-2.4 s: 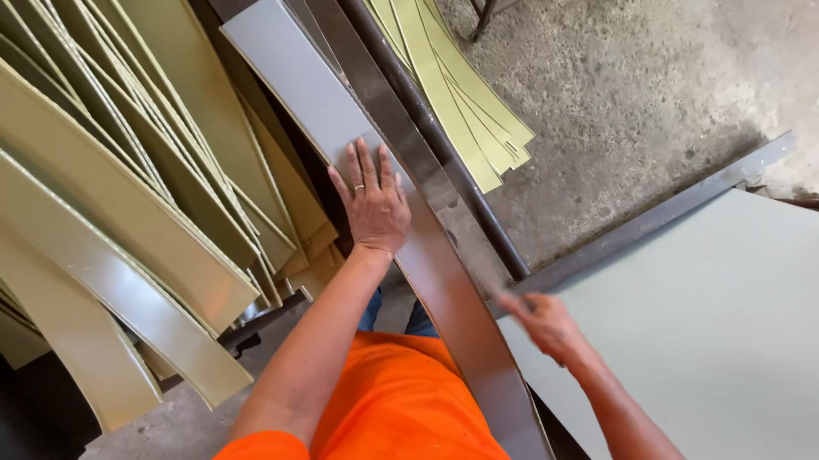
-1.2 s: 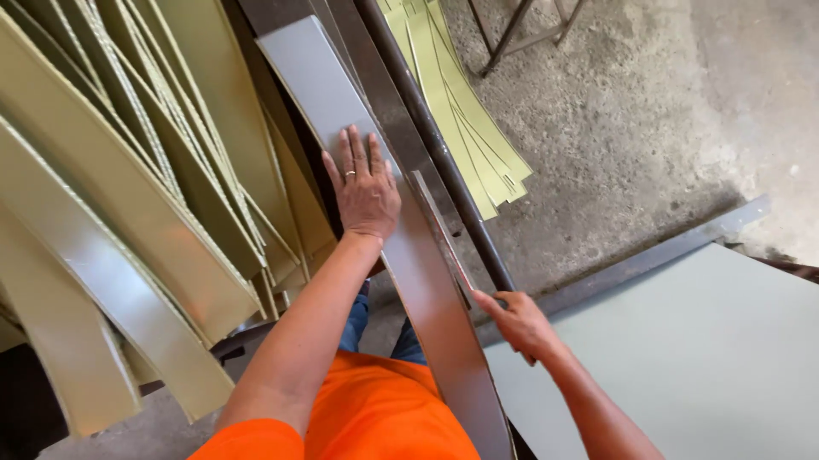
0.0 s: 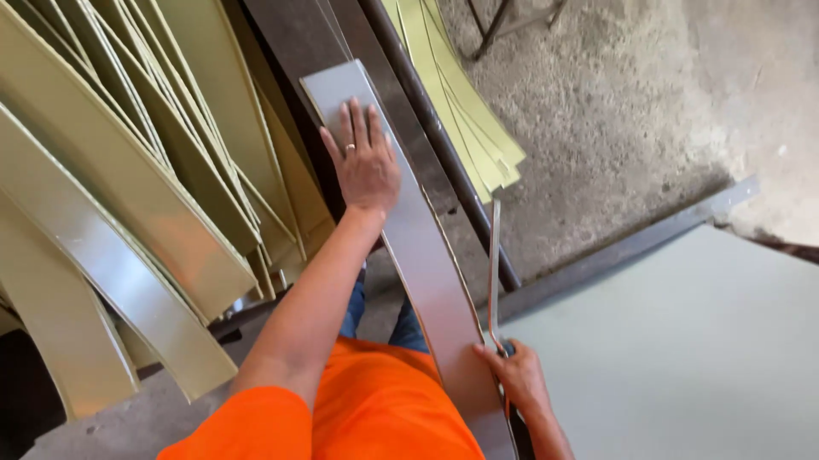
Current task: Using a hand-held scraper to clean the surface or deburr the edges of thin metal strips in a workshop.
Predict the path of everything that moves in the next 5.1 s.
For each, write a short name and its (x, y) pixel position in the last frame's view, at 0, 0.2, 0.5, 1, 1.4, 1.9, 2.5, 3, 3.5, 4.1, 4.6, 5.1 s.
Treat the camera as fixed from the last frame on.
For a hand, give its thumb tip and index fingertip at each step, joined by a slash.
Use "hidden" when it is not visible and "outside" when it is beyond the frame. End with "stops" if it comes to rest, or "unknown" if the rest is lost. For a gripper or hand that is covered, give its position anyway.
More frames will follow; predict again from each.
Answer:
flat metal scraper with dark handle: (494, 296) (525, 262) (458, 265) (508, 216) (537, 159) (504, 181) (443, 195) (469, 136) (467, 122) (489, 114) (435, 163) (489, 150)
curved grey and yellow metal strip: (429, 275) (427, 279) (425, 276) (425, 264) (428, 274) (429, 275) (421, 262) (419, 261) (417, 255) (418, 259) (421, 261) (422, 265)
left hand: (389, 152)/(371, 121) (388, 157)/(372, 125) (389, 159)/(372, 126) (389, 156)/(374, 123) (392, 158)/(375, 126) (375, 138)/(359, 105) (373, 133)/(356, 100) (373, 130)/(355, 97) (374, 127)/(355, 94) (373, 127)/(354, 95) (375, 126)/(357, 96) (369, 130)/(355, 99)
right hand: (481, 350)/(499, 361) (520, 317)/(524, 337) (494, 289)/(504, 302) (506, 252)/(511, 278) (503, 227)/(508, 259) (523, 236)/(535, 238) (476, 225)/(485, 227) (475, 200)/(485, 209) (463, 202)/(478, 211) (471, 199)/(480, 211) (470, 209)/(479, 218) (477, 231)/(488, 239)

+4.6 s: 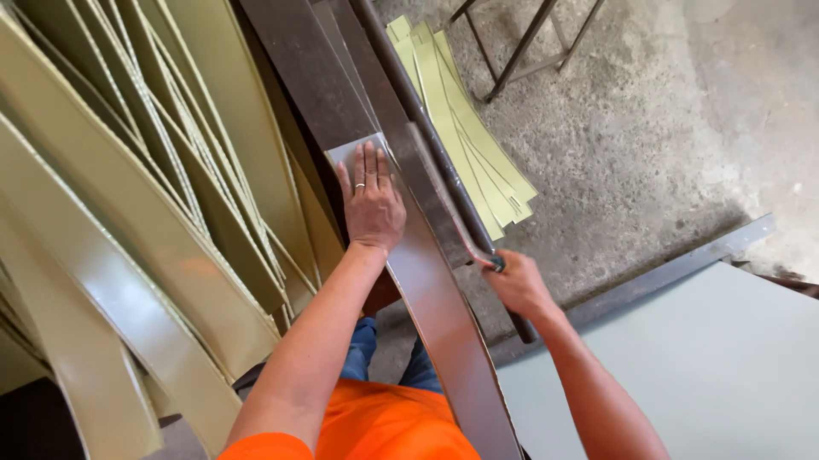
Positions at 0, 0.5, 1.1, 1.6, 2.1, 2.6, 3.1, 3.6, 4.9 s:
flat metal scraper with dark handle: (450, 211) (504, 198) (519, 333) (456, 172) (440, 322) (486, 309) (453, 302) (526, 304) (468, 310)
curved grey and yellow metal strip: (436, 309) (437, 313) (435, 317) (385, 184) (355, 131) (349, 170) (349, 175) (353, 186) (341, 171)
left hand: (393, 177)/(377, 148) (387, 180)/(375, 151) (389, 193)/(373, 165) (413, 287)/(416, 282) (387, 257)/(385, 270) (408, 280)/(393, 284) (404, 281)/(391, 290) (404, 281)/(393, 292) (409, 277)/(369, 220)
right hand: (485, 258)/(493, 265) (492, 278)/(502, 285) (496, 395)/(509, 408) (464, 266)/(482, 259) (459, 394)/(480, 386) (491, 405)/(502, 398) (472, 396)/(490, 402) (505, 413)/(515, 422) (483, 384)/(500, 387)

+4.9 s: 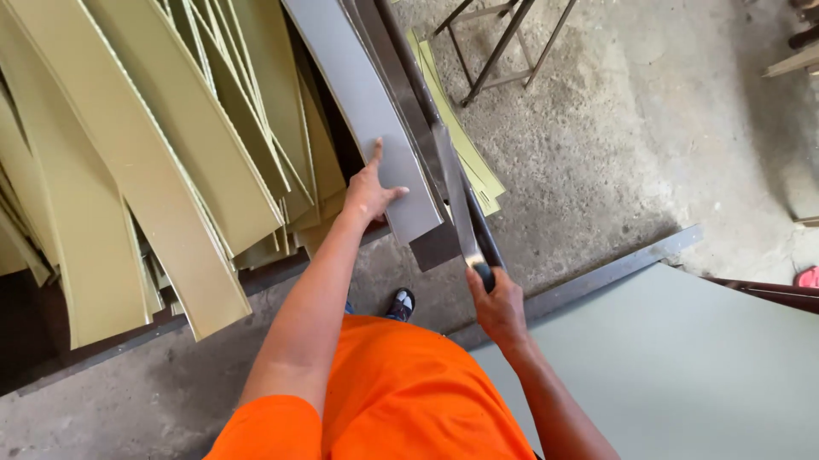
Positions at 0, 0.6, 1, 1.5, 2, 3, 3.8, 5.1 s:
flat metal scraper with dark handle: (458, 211) (438, 153) (470, 177) (484, 199) (509, 179) (482, 190) (494, 150) (441, 198)
curved grey and yellow metal strip: (356, 83) (361, 92) (360, 93) (378, 93) (399, 111) (393, 125) (390, 115) (367, 100)
left hand: (406, 192)/(374, 136) (409, 219)/(383, 160) (415, 211)/(386, 152) (429, 208)/(413, 126) (433, 226)/(410, 142) (435, 216)/(404, 140) (437, 217)/(400, 140) (426, 230)/(393, 152)
right hand: (470, 273)/(483, 282) (448, 238)/(464, 250) (474, 249)/(475, 264) (494, 262)/(496, 276) (524, 232)/(521, 256) (501, 244)/(503, 265) (505, 237)/(512, 252) (460, 252)/(476, 263)

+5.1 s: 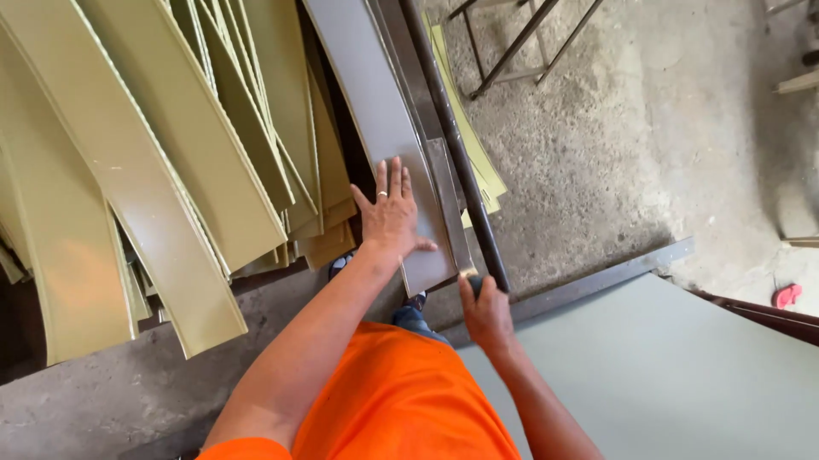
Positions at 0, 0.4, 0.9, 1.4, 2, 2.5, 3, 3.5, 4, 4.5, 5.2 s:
flat metal scraper with dark handle: (450, 217) (507, 113) (436, 162) (448, 176) (496, 226) (489, 241) (468, 192) (441, 235) (460, 191) (438, 160) (431, 177)
curved grey and yellow metal strip: (380, 109) (377, 102) (373, 100) (371, 97) (398, 155) (406, 195) (403, 184) (401, 190) (404, 181) (397, 181) (394, 179)
left hand: (433, 253)/(403, 166) (419, 218)/(385, 120) (418, 216)/(384, 119) (417, 218)/(383, 122) (446, 283)/(422, 201) (423, 251)/(396, 150) (424, 248)/(396, 150) (422, 247)/(395, 146) (418, 240)/(391, 144) (408, 202)/(373, 100) (406, 203)/(372, 101)
right hand: (467, 278)/(481, 288) (480, 218)/(486, 231) (462, 221)/(478, 230) (460, 239)/(480, 252) (465, 289)/(488, 304) (481, 311)/(499, 317) (464, 276)/(478, 287) (462, 293)/(481, 305) (465, 260)/(480, 273) (452, 218)/(471, 229) (450, 235)/(471, 246)

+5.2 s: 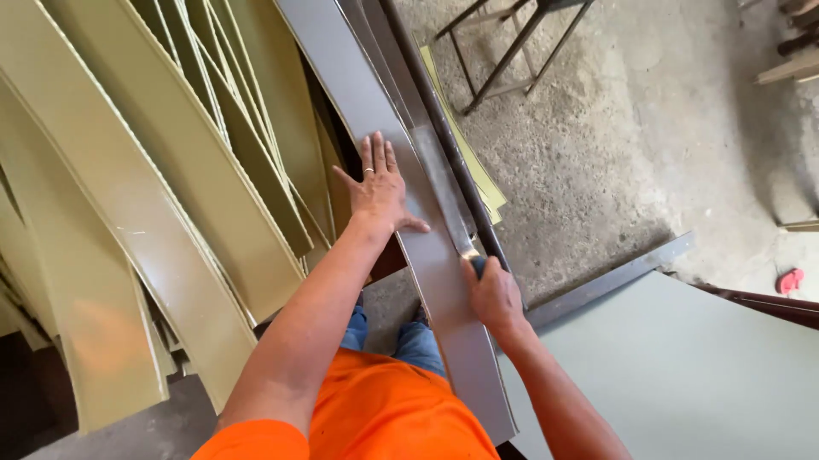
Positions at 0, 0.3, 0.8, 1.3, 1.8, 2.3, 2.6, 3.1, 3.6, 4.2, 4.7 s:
flat metal scraper with dark handle: (447, 204) (476, 208) (435, 183) (424, 174) (454, 148) (450, 187) (453, 125) (425, 75) (421, 28) (398, 58) (446, 124)
curved grey and yellow metal strip: (412, 211) (430, 233) (423, 229) (425, 235) (428, 231) (427, 237) (426, 239) (428, 231) (428, 237) stops
left hand: (426, 233)/(384, 138) (439, 273)/(403, 182) (409, 213)/(371, 113) (411, 209)/(373, 111) (408, 214)/(370, 115) (410, 213)/(373, 112) (394, 177)/(355, 76) stops
right hand: (472, 260)/(492, 269) (484, 273)/(495, 287) (465, 237)/(482, 246) (451, 233)/(471, 244) (461, 227)/(480, 240) (465, 242)/(483, 255) (466, 201)/(481, 216) (439, 159)/(458, 176) (423, 127)/(440, 146) (419, 128)/(444, 143) (454, 204)/(471, 218)

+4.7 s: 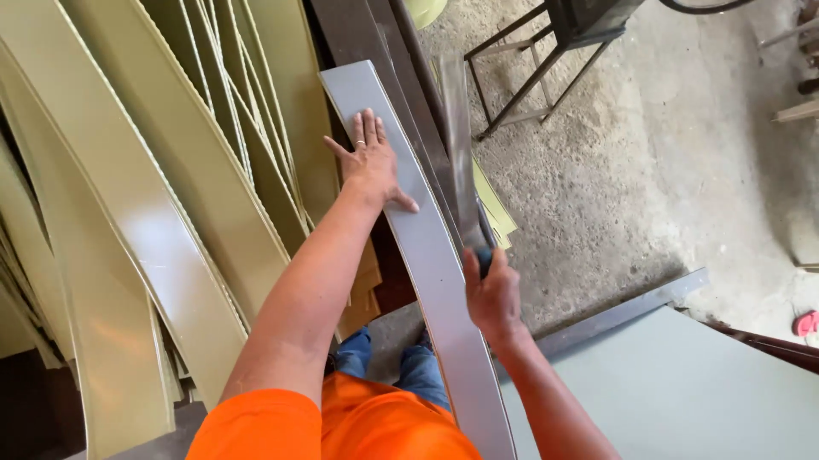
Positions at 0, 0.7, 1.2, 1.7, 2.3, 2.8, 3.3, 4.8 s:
flat metal scraper with dark handle: (463, 172) (516, 329) (613, 330) (602, 301) (553, 255) (535, 228) (463, 272) (533, 314)
curved grey and yellow metal strip: (433, 268) (422, 265) (450, 253) (496, 225) (472, 167) stops
curved grey and yellow metal strip: (151, 230) (151, 230) (151, 230) (151, 230) (151, 230) (125, 180) (38, 256) (400, 139)
left hand: (411, 218)/(374, 117) (415, 215)/(375, 114) (543, 285)/(470, 242) (570, 265)/(578, 262) (445, 346)/(418, 330) (235, 279)/(154, 296) (108, 366)/(123, 381) (485, 258)/(458, 224)
right hand: (467, 252)/(483, 265) (494, 389)/(514, 392) (569, 404)/(580, 416) (596, 387)/(618, 361) (553, 293)/(563, 301) (537, 295)/(548, 292) (495, 336)/(509, 324) (550, 366)/(551, 373)

